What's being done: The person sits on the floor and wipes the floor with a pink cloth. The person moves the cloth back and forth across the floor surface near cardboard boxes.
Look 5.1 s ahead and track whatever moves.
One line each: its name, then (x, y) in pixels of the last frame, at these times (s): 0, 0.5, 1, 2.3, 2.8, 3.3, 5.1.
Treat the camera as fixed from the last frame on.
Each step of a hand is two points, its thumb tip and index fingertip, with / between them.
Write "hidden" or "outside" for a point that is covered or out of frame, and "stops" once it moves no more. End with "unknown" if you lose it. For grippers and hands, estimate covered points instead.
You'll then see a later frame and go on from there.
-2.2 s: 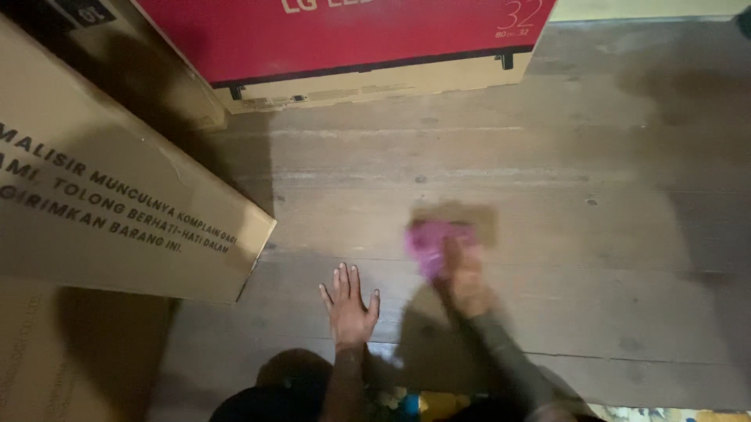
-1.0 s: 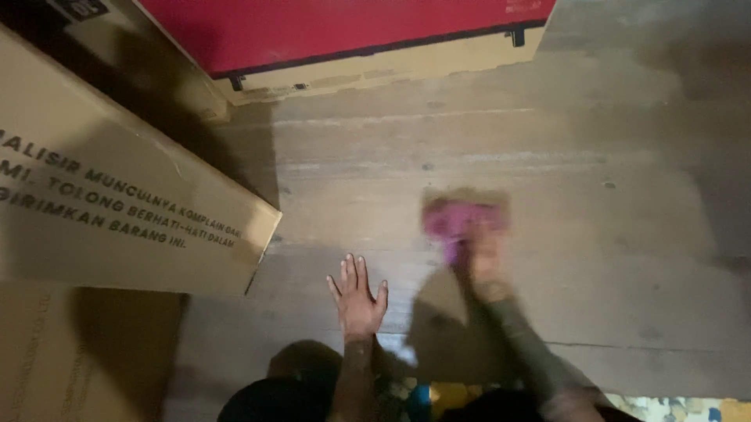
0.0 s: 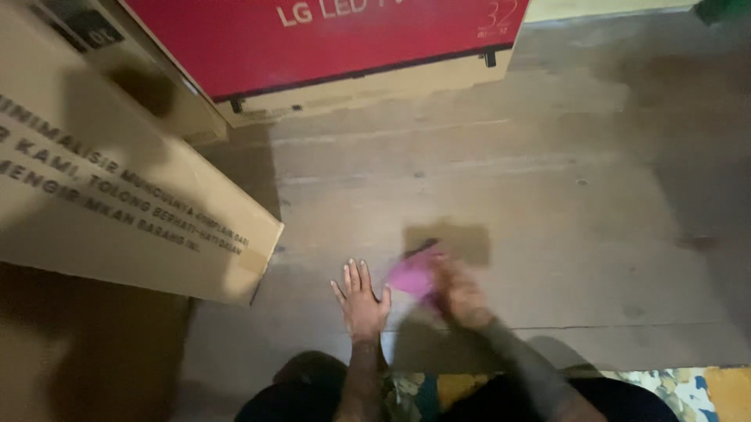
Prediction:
pink cloth: (420, 274) (482, 278) (543, 239) (526, 253) (439, 278) (427, 276) (447, 251)
left hand: (387, 289)/(363, 264) (387, 287)/(361, 263) (385, 283)/(361, 261) (397, 301)/(384, 264) (382, 277)/(366, 252) stops
right hand: (430, 297)/(432, 267) (471, 305)/(481, 270) (526, 244)/(545, 227) (505, 250)/(518, 242) (430, 292)/(440, 274) (425, 294)/(428, 281) (451, 243)/(442, 232)

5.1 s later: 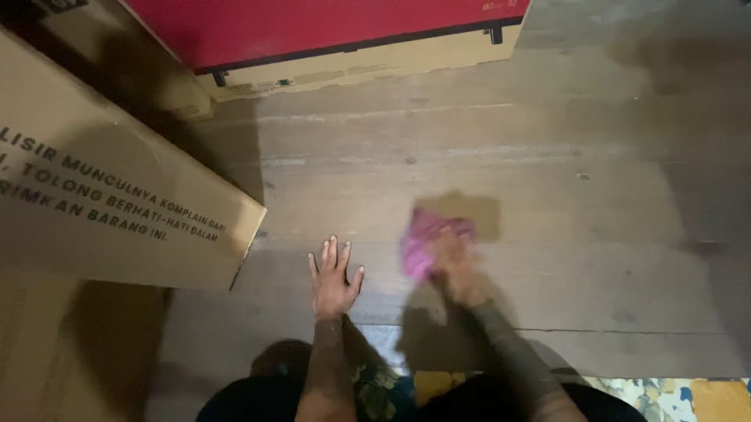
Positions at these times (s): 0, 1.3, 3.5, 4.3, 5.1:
pink cloth: (437, 241) (504, 217) (446, 236) (429, 240) (421, 250)
right hand: (441, 233)/(433, 221) (484, 231)/(481, 218) (467, 245)/(453, 231) (431, 232)/(432, 218) (444, 250)/(447, 239)

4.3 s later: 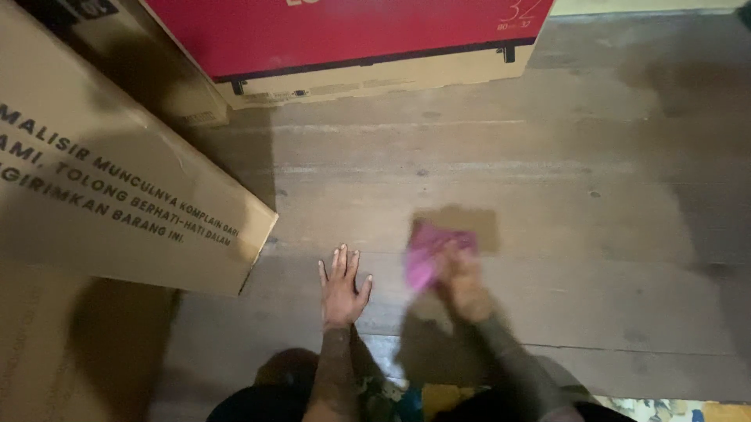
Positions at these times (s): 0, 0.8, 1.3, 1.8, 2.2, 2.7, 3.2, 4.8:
pink cloth: (439, 253) (431, 262) (459, 247) (469, 241) (479, 231) (426, 268) (424, 320) (519, 266)
left hand: (372, 277)/(359, 251) (375, 274)/(361, 248) (376, 274)/(362, 250) (378, 274)/(364, 248) (375, 273)/(363, 248) (375, 278)/(364, 251) (393, 299)/(366, 271) (415, 360)/(376, 303)
right hand: (441, 244)/(443, 231) (454, 264)/(457, 253) (458, 256)/(460, 248) (472, 265)/(468, 242) (488, 251)/(483, 231) (425, 272)/(429, 256) (426, 331)/(425, 329) (501, 277)/(512, 263)

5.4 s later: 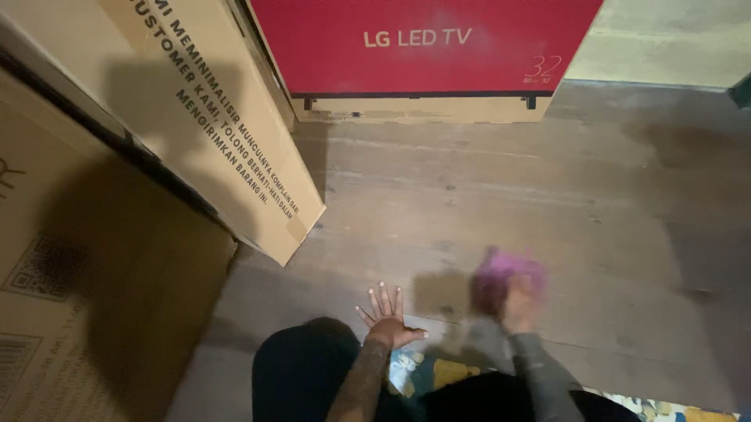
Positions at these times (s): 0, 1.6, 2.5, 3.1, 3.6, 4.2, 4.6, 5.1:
pink cloth: (509, 279) (516, 277) (432, 283) (434, 274) (430, 278) (436, 283) (486, 284) (516, 275)
right hand: (497, 290)/(504, 275) (494, 286)/(510, 266) (436, 294)/(432, 278) (440, 298)/(439, 269) (434, 304)/(428, 283) (441, 291)/(446, 277) (477, 298)/(480, 288) (494, 291)/(503, 280)

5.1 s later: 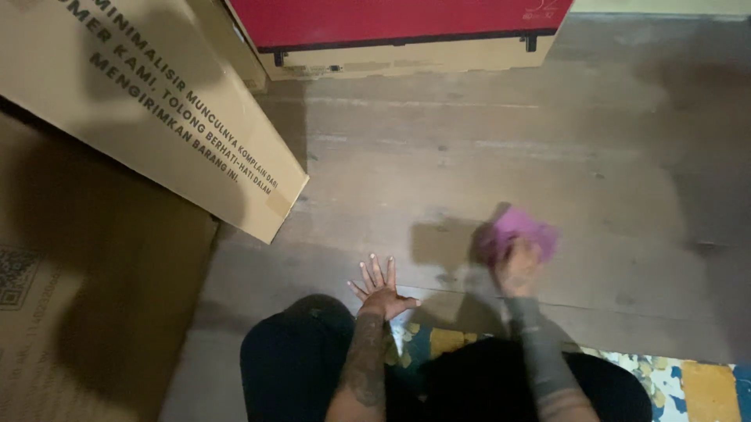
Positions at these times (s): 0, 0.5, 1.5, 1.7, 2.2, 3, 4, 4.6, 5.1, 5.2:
pink cloth: (519, 238) (530, 233) (445, 238) (509, 235) (530, 231) (539, 244) (435, 255) (449, 272) (506, 303) (456, 302)
right hand: (496, 255)/(506, 244) (505, 251)/(523, 234) (443, 247)/(442, 240) (493, 247)/(493, 237) (507, 248)/(513, 240) (524, 259)/(530, 247) (430, 272)/(430, 257) (444, 279)/(443, 270) (487, 304)/(500, 300) (448, 285)/(469, 292)

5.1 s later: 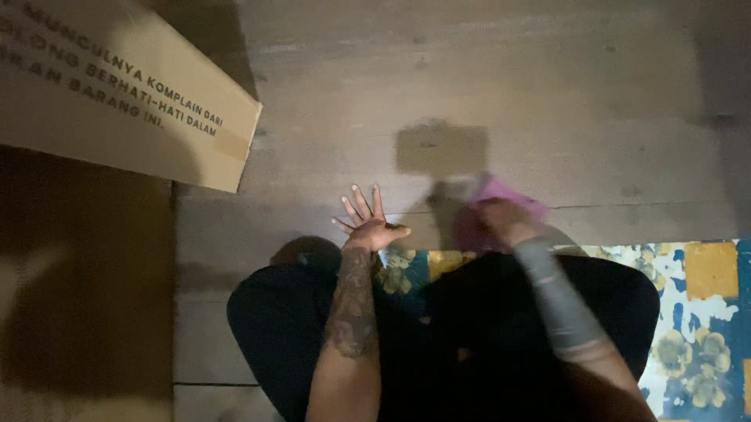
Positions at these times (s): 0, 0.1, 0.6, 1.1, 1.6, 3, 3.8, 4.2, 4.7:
pink cloth: (499, 212) (447, 220) (528, 164) (529, 144) (482, 149) (517, 152) (436, 180) (469, 165) (510, 157)
left hand: (412, 229)/(372, 186) (411, 228)/(373, 185) (409, 224)/(374, 187) (405, 227)/(371, 187) (406, 226)/(372, 187) (410, 222)/(374, 184) (393, 195)/(378, 168) (390, 193)/(376, 166) (389, 193)/(375, 161)
right hand: (480, 216)/(493, 210) (436, 203)/(460, 207) (498, 180)/(512, 162) (495, 157)/(517, 135) (467, 167)/(482, 153) (485, 163)/(513, 129) (422, 204)/(427, 172) (448, 179)/(459, 148) (475, 174)/(502, 143)

